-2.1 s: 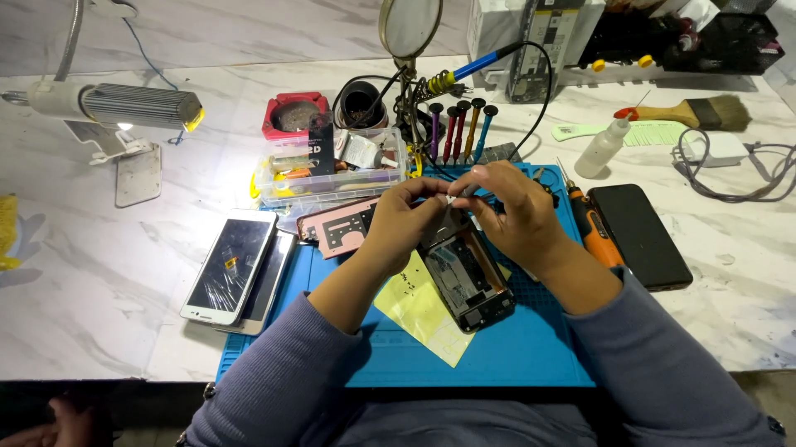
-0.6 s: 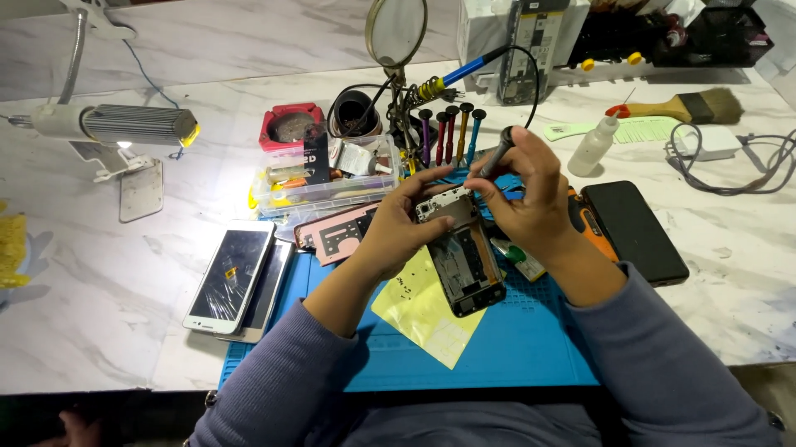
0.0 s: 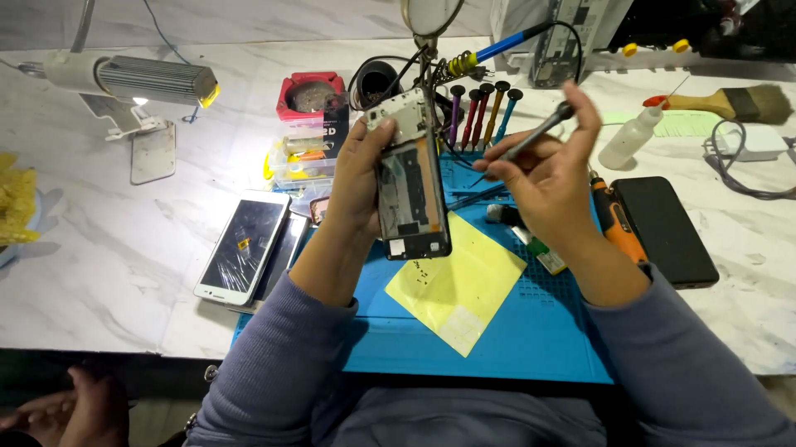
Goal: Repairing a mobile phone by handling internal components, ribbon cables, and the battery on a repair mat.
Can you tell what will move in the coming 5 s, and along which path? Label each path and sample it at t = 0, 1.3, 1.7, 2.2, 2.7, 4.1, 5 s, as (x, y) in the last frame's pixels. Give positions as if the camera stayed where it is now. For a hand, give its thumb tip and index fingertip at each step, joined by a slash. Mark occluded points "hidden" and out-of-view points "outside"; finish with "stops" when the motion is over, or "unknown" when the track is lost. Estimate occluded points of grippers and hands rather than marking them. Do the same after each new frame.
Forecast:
opened phone chassis: (408, 176) (400, 172) (464, 237) stops
silver precision screwdriver: (525, 143) (496, 162) (576, 128) (579, 128) (578, 127) (541, 157) (530, 164)
left hand: (393, 125)/(393, 124) (379, 130)/(366, 120) (470, 182)/(462, 168) (470, 183)/(466, 168) (469, 181)/(467, 167) (468, 190)/(465, 167) (467, 194)/(465, 171)
right hand: (494, 164)/(558, 88) (471, 188)/(501, 114) (534, 142)/(622, 84) (533, 139)/(625, 82) (534, 139)/(625, 81) (508, 170)/(586, 120) (508, 174)/(547, 135)

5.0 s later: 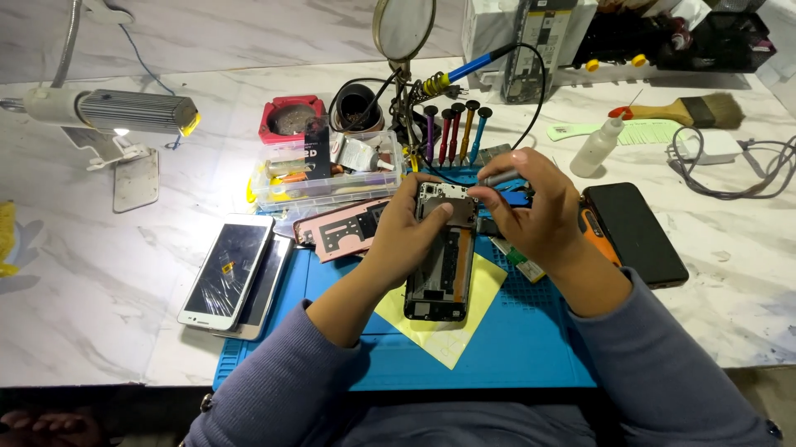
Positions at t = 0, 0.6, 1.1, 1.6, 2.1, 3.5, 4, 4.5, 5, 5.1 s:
opened phone chassis: (440, 252) (440, 251) (440, 252) (443, 256) (441, 252) (440, 248) (441, 234) stops
silver precision screwdriver: (500, 178) (493, 182) (498, 173) (491, 180) (500, 167) (509, 165) (531, 141) (515, 147) (506, 153) (507, 153)
right hand: (481, 187)/(513, 150) (473, 186)/(508, 154) (481, 183)/(514, 151) (472, 187)/(499, 153) (477, 185)/(516, 140) (483, 179)/(526, 134) (498, 156)/(577, 98) (483, 167)/(548, 109) (479, 173)/(527, 118) (480, 174)/(529, 119)

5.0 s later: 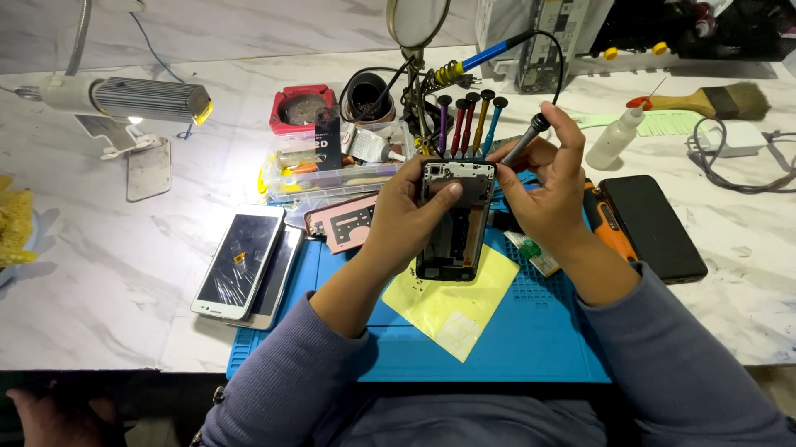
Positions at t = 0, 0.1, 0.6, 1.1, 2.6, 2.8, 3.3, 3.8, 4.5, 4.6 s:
opened phone chassis: (454, 221) (454, 220) (396, 180) (392, 180) (445, 161) (445, 162) (469, 150) (477, 146) (494, 118) (510, 109)
silver precision screwdriver: (524, 142) (524, 142) (487, 171) (462, 213) hidden hidden (521, 155) (533, 149) (550, 140) (550, 136)
left hand: (459, 186)/(455, 166) (458, 186)/(454, 166) (372, 130)/(375, 133) (360, 129)/(362, 130) (430, 183)/(419, 137) (425, 190)/(422, 139) (455, 195)/(460, 153) (470, 208)/(465, 183) (452, 191)/(477, 152) (464, 193)/(489, 160)
right hand: (495, 162)/(546, 106) (495, 164)/(548, 107) (471, 191)/(502, 127) (454, 223)/(454, 183) (474, 181)/(486, 197) (473, 180)/(487, 198) (496, 156)/(504, 173) (509, 159)/(503, 174) (517, 142)/(519, 150) (520, 148)/(525, 155)

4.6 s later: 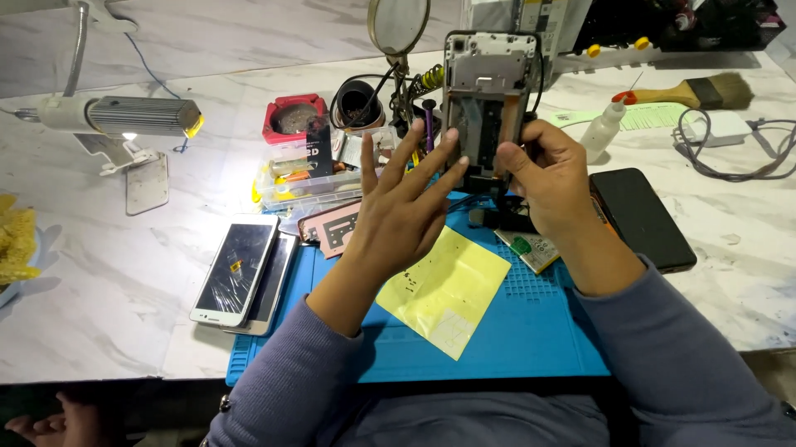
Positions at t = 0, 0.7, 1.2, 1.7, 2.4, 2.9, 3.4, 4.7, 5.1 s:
opened phone chassis: (489, 109) (437, 170) (412, 167) (405, 164) (395, 162) (397, 168) (412, 165) (409, 158) (418, 163)
silver precision screwdriver: (531, 134) (500, 221) (482, 273) (445, 324) (405, 352) (459, 278) stops
phone battery with green sticker: (530, 248) (530, 248) (530, 248) (530, 248) (530, 248) (530, 248) (530, 248) (530, 248) (509, 225)
blue plastic pry tool: hidden hidden (510, 191) (510, 191) (510, 191) (510, 191) (508, 172) (490, 152) (491, 147)
bunch of black keys: (534, 189) (534, 189) (534, 189) (534, 189) (534, 189) (534, 189) (521, 191) (483, 179) (514, 163)
left hand: (447, 192)/(469, 159) (443, 191)/(433, 178) (408, 171)/(408, 157) (401, 169)/(399, 151) (387, 165)/(389, 150) (390, 170)/(386, 148) (404, 168)/(404, 147) (401, 163)/(396, 139) (411, 173)/(410, 143)
right hand: (501, 147)/(506, 153) (461, 189)/(468, 186) (462, 269)/(459, 253) (520, 233)/(519, 213) (420, 388)/(412, 365) (494, 248)/(486, 232) (501, 229)/(518, 208) (491, 202)/(507, 188) (502, 230)/(498, 182)

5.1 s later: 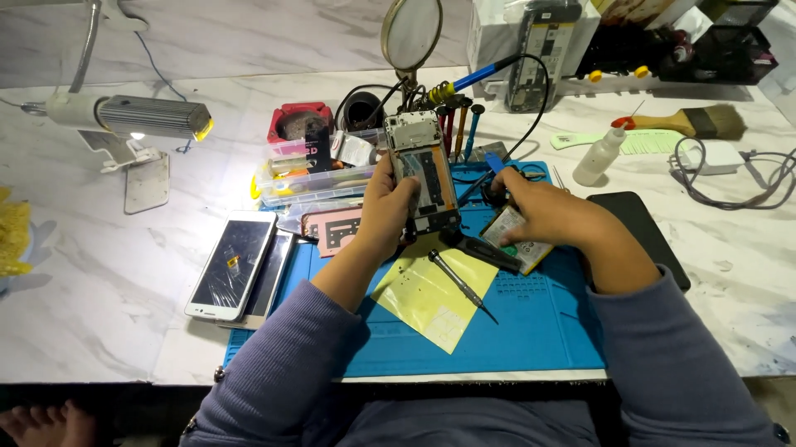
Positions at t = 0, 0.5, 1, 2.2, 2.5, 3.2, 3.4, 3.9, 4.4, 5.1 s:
opened phone chassis: (423, 173) (439, 186) (439, 174) (447, 184) (439, 182) (436, 173) (440, 169) (467, 190) (483, 180) (463, 161)
phone battery with green sticker: (515, 238) (513, 169) (461, 221) (461, 199) (453, 198) (444, 192) (446, 187) (469, 212) (483, 197) (464, 173)
left hand: (415, 183)/(415, 153) (424, 189)/(425, 153) (437, 188)/(439, 154) (440, 192)/(434, 154) (439, 189)/(425, 153) (435, 182)/(423, 148) (417, 175)/(431, 149) (449, 194)/(461, 180) (464, 219)/(473, 185) (452, 196)/(457, 172)
right hand: (502, 243)/(499, 195) (518, 144)/(524, 133) (452, 203)/(451, 195) (470, 174)/(486, 170) (468, 175)/(485, 169) (445, 193)/(460, 199) (453, 186)/(462, 193) (474, 168)/(479, 174) (495, 153)/(494, 155) (477, 168)/(477, 164)

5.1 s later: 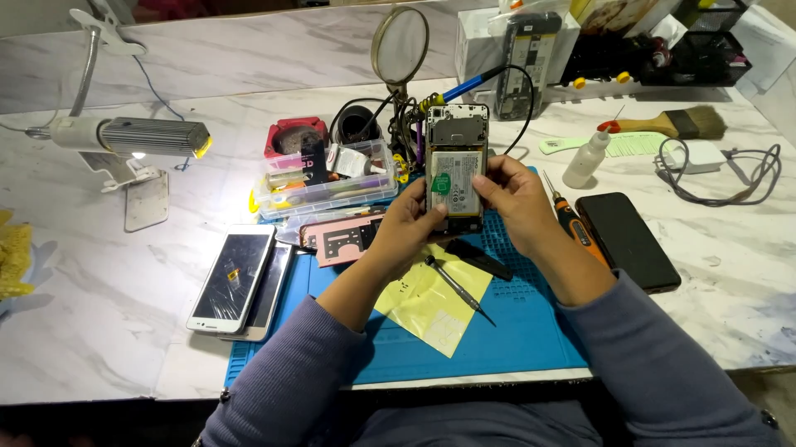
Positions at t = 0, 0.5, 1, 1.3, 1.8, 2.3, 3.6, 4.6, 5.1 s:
opened phone chassis: (456, 170) (454, 173) (454, 172) (415, 145) (400, 141) (396, 142) (414, 157) (420, 165) (419, 164)
silver precision screwdriver: (460, 289) (460, 289) (460, 289) (460, 289) (444, 256) (424, 260) (497, 170) stops
phone battery with green sticker: (455, 183) (453, 184) (453, 183) (418, 161) (405, 156) (403, 156) (416, 166) (422, 171) (421, 171)
left hand: (447, 205)/(451, 181) (432, 194)/(446, 176) (437, 197)/(447, 178) (423, 182)/(418, 160) (406, 176)/(397, 158) (401, 173)/(392, 154) (416, 181)/(408, 162) (422, 182)/(419, 171) (420, 182)/(416, 169)
right hand: (470, 176)/(470, 173) (467, 180)/(467, 175) (467, 179)/(466, 176) (439, 236)/(453, 224) (445, 265)/(441, 256) (423, 277)/(413, 233) (484, 177)/(524, 130) stops

